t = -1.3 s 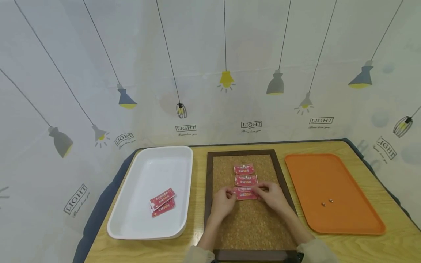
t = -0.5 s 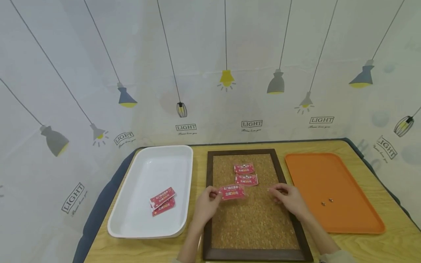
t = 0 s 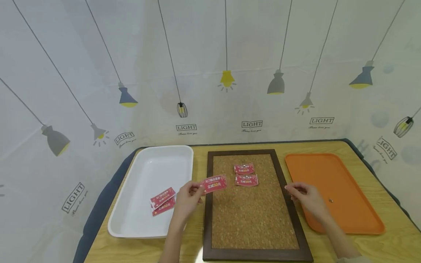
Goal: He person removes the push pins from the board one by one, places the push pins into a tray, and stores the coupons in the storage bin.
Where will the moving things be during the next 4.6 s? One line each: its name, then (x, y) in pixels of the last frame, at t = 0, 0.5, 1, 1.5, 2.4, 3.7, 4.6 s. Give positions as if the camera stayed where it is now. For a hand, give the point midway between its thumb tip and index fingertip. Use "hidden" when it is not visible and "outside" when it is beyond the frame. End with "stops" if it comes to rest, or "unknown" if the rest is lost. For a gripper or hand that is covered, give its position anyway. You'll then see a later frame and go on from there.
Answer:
pink coupon: (214, 183) (195, 182) (179, 186) (168, 193) (163, 199) stops
metal push pin: (285, 187) (305, 188) (321, 192) (331, 201) (329, 207) stops
left hand: (205, 184) (188, 184) (173, 189) (162, 195) (157, 201) (153, 202) (152, 189)
right hand: (284, 184) (301, 185) (316, 190) (329, 198) (325, 203) (328, 204) (330, 190)

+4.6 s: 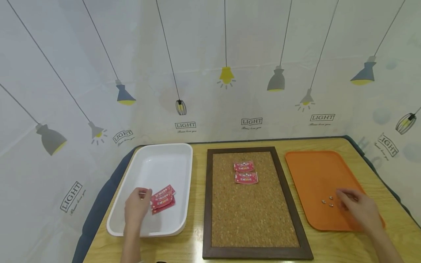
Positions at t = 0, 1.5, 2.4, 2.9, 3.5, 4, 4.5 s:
left hand: (152, 188) (207, 180) (233, 177) stops
right hand: (331, 188) (282, 176) (255, 173) (248, 172) stops

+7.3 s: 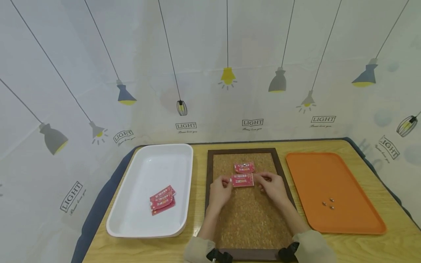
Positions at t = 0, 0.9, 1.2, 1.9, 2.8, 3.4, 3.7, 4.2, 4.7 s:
pink coupon: (242, 180) (219, 178) (207, 178) (173, 180) (159, 190) (155, 194) stops
metal push pin: (255, 175) (272, 179) (283, 182) (310, 188) (337, 195) (336, 200) stops
left hand: (230, 180) (208, 179) (197, 180) (165, 184) (152, 193) (147, 197) stops
right hand: (253, 174) (271, 178) (280, 179) (306, 185) (332, 192) (334, 196) (334, 196) (333, 197) (338, 195)

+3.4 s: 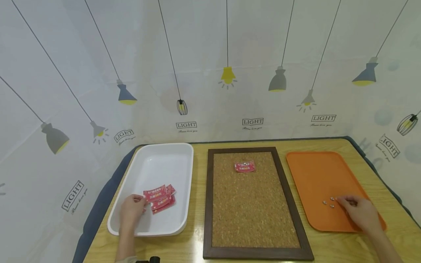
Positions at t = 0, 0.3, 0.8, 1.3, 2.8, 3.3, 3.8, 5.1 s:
left hand: (148, 196) (148, 198) (148, 199) (147, 197) (171, 178) (192, 179) (210, 179) (234, 171)
right hand: (334, 195) (334, 195) (333, 196) (338, 194) (309, 176) (292, 175) (276, 175) (248, 165)

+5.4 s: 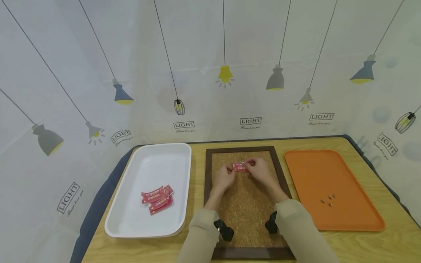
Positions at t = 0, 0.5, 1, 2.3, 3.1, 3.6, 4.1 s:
pink coupon: (241, 167) (240, 167) (239, 166) (240, 167) (243, 171) (242, 177) (235, 178)
metal push pin: (243, 163) (244, 162) (243, 162) (243, 162) (251, 168) (257, 175) (266, 176)
left hand: (234, 168) (233, 168) (232, 169) (232, 169) (231, 173) (231, 178) (224, 179)
right hand: (244, 162) (244, 161) (244, 160) (243, 160) (250, 167) (256, 173) (265, 175)

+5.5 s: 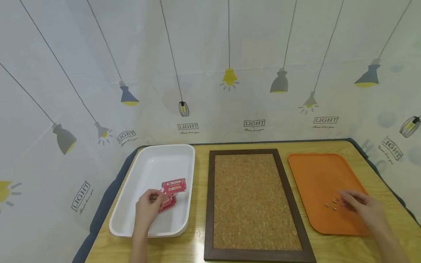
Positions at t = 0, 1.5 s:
pink coupon: (174, 186) (158, 196)
metal push pin: (340, 193) (344, 208)
left hand: (166, 191) (153, 202)
right hand: (333, 190) (340, 203)

